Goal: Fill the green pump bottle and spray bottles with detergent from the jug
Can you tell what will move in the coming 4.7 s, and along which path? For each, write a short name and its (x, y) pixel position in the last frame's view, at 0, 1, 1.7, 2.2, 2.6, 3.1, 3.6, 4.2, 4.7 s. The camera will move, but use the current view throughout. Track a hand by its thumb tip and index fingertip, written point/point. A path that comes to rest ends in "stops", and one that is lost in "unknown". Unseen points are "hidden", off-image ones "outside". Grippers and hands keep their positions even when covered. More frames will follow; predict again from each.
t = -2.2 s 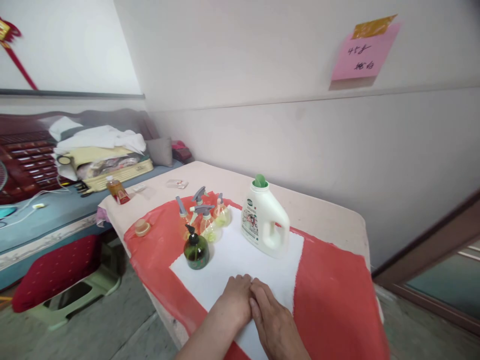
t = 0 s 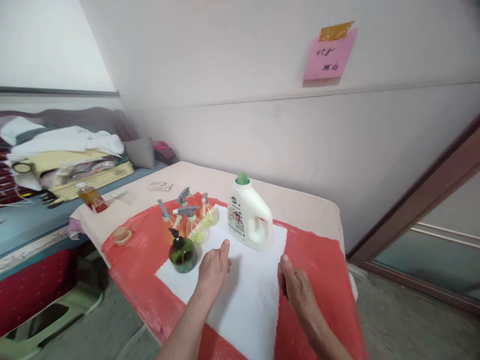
green translucent bottle: (183, 256) (186, 249) (228, 260) (243, 270) (247, 311) (247, 284) (246, 294) (244, 294) (249, 275)
black pump head with tube: (176, 237) (182, 243) (210, 239) (215, 240) (235, 251) (234, 247) (231, 253) (230, 254) (183, 249)
left hand: (227, 240)/(230, 269) (194, 234)/(187, 233) (222, 243)/(219, 237) (226, 242)/(224, 239) (242, 259)/(244, 254) (245, 254)/(244, 248) (241, 254)/(238, 248) (236, 251)/(234, 246) (182, 230)/(181, 236)
right hand: (282, 256)/(289, 288) (282, 254)/(284, 285) (273, 257)/(259, 266) (248, 286)/(255, 259) (266, 303)/(239, 274) (242, 296)/(250, 260) (241, 305)/(246, 264) (240, 305)/(246, 263) (244, 291)/(256, 259)

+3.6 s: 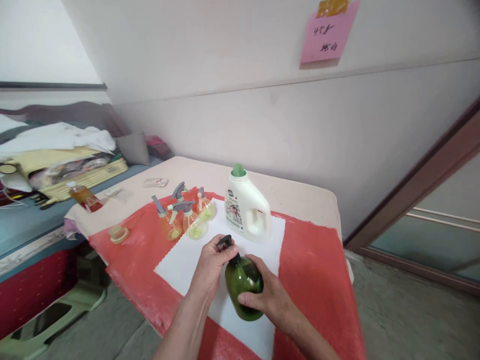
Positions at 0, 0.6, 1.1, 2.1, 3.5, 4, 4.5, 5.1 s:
green translucent bottle: (245, 286) (243, 286) (247, 268) (224, 261) (217, 257) stops
black pump head with tube: (228, 247) (228, 247) (180, 245) (179, 243) (225, 259) (246, 265) (250, 269) (246, 274)
white detergent jug: (246, 205) (246, 205) (246, 205) (246, 205) (282, 213) (300, 227) (301, 231) (290, 233)
left hand: (238, 247)/(234, 242) (233, 245)/(230, 239) (176, 226)/(175, 232) (177, 222)/(175, 231) (230, 237)/(230, 238) (245, 233)/(249, 231) (240, 235)/(250, 237) (231, 239)/(242, 244)
right hand: (239, 298)/(244, 257) (238, 298)/(243, 256) (242, 283)/(254, 251) (225, 276)/(235, 246) (262, 221)/(286, 200) (276, 238)/(293, 205) (277, 240)/(282, 211) (270, 240)/(270, 214)

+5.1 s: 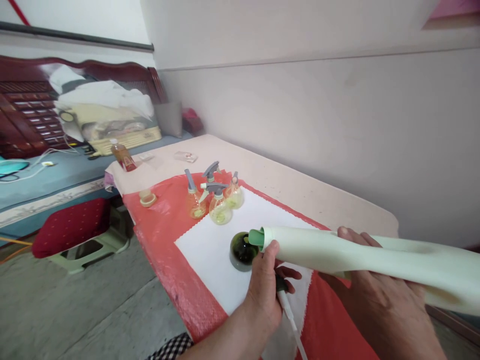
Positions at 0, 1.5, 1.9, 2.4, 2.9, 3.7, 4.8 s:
left hand: (271, 241)/(280, 248) (269, 241)/(279, 260) stops
right hand: (328, 259)/(344, 229) (337, 269)/(343, 234) (332, 271)/(341, 235) stops

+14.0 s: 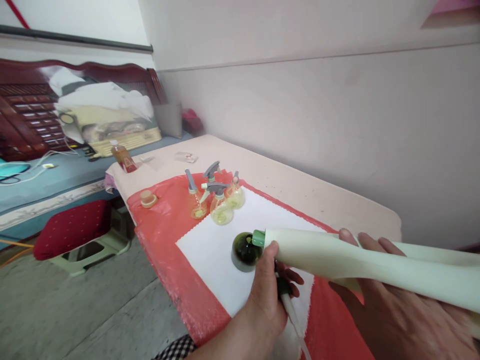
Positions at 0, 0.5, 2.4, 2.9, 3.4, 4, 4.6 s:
green translucent bottle: (245, 252) (245, 252) (245, 252) (245, 252) (244, 249) (278, 276) (295, 299)
black pump head with tube: (283, 287) (283, 287) (268, 263) (268, 258) (197, 225) (258, 241) (275, 246)
white detergent jug: (369, 266) (370, 266) (320, 224) (282, 200) stops
left hand: (270, 243)/(282, 263) (270, 244)/(281, 263) (275, 239)/(273, 239) (281, 243)/(280, 245) (173, 205)/(188, 206) (266, 218)/(271, 228) (277, 230)/(272, 226)
right hand: (342, 275)/(348, 236) (341, 277)/(348, 237) (305, 233)/(319, 218) (276, 225)/(292, 213) (236, 260)/(256, 233) (273, 292)/(292, 258) (314, 304)/(296, 272)

